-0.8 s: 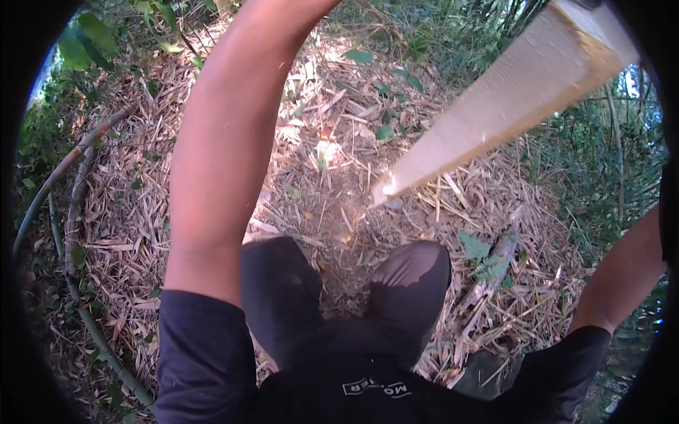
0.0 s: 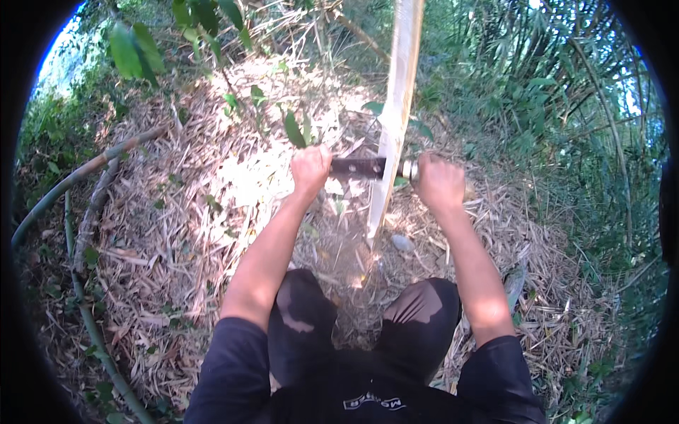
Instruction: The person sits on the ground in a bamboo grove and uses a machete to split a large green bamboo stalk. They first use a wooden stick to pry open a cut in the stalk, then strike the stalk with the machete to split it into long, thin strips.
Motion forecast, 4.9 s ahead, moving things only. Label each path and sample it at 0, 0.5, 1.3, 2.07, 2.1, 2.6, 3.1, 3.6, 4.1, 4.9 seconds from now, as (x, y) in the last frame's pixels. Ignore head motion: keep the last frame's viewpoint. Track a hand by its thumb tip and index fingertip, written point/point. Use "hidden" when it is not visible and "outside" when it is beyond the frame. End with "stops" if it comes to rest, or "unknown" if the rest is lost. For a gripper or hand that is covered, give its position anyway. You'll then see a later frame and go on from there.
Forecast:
machete with dark blade: (366, 167) (380, 139) (362, 193) (350, 193) (344, 187) (346, 230) (347, 245) (350, 248) (351, 253) (351, 256)
long split green bamboo piece: (397, 111) (444, 131) (428, 159) (416, 170) (410, 172) (384, 137) (243, 155) (249, 147) (249, 144) (229, 172)
left hand: (325, 146)/(322, 158) (346, 104)/(339, 123) (340, 170)/(332, 182) (336, 174)/(332, 176) (333, 162)/(329, 163) (308, 175)/(314, 174) (204, 143)/(227, 134) (211, 139)/(229, 139) (212, 130)/(231, 137) (187, 154)/(204, 151)
right hand: (421, 171)/(424, 156) (476, 165)/(477, 142) (426, 209)/(428, 193) (429, 199)/(429, 180) (432, 188)/(431, 169) (385, 248)/(395, 241) (355, 257)/(360, 252) (347, 263)/(353, 259) (346, 267)/(355, 265) (355, 275)/(354, 261)

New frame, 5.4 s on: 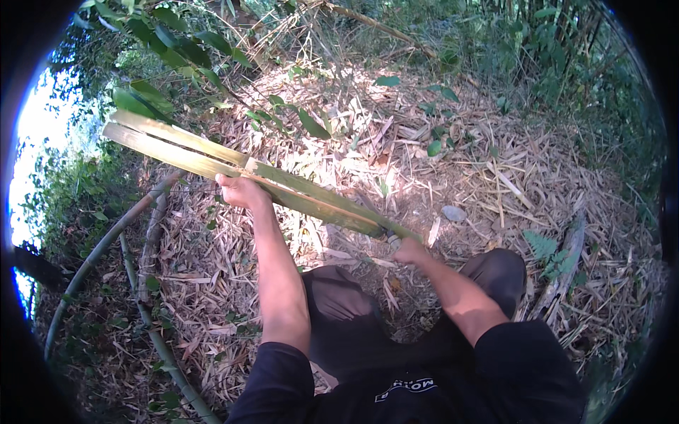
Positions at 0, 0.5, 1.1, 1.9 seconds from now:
machete with dark blade: (392, 240) (382, 223) (368, 233) (368, 233)
long split green bamboo piece: (255, 175) (264, 153) (337, 122) (349, 127)
left hand: (214, 176)/(232, 170) (219, 142)/(249, 146) (290, 68)/(305, 82) (302, 58)/(320, 74)
right hand: (394, 259)/(401, 251) (376, 244)/(395, 236) (399, 84)/(377, 86) (351, 80)/(358, 107)

